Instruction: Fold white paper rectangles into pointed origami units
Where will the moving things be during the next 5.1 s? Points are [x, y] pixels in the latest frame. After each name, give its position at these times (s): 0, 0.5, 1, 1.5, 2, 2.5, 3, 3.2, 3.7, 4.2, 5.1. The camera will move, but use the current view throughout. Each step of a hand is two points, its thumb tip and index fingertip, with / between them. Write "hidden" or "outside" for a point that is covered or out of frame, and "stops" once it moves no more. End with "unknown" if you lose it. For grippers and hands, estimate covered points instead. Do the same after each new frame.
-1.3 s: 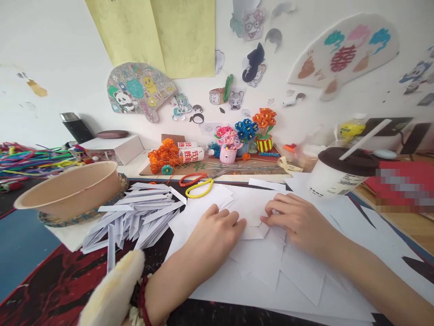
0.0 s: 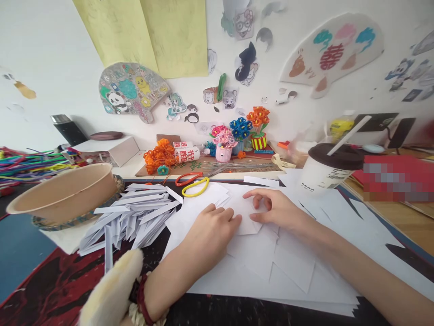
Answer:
folded white paper piece: [244, 226] [244, 226] [245, 227] [243, 226] [242, 224] [240, 219] [223, 197] [226, 202] [241, 225] stops
left hand: [222, 228]/[237, 227] [221, 229]/[237, 227] [221, 229]/[237, 227] [218, 226]/[235, 226] [226, 219]/[227, 216] [229, 221]/[232, 222] [238, 207]/[234, 207] [245, 213]/[243, 222] [233, 219]/[225, 223] [231, 229]/[229, 229] [228, 224]/[228, 228]
right hand: [250, 216]/[243, 199] [254, 217]/[247, 202] [259, 214]/[248, 203] [252, 214]/[244, 203] [254, 214]/[245, 207] [250, 218]/[249, 218] [245, 209]/[239, 189] [241, 218]/[244, 227] [251, 224]/[262, 227] [250, 230]/[252, 228] [254, 219]/[254, 222]

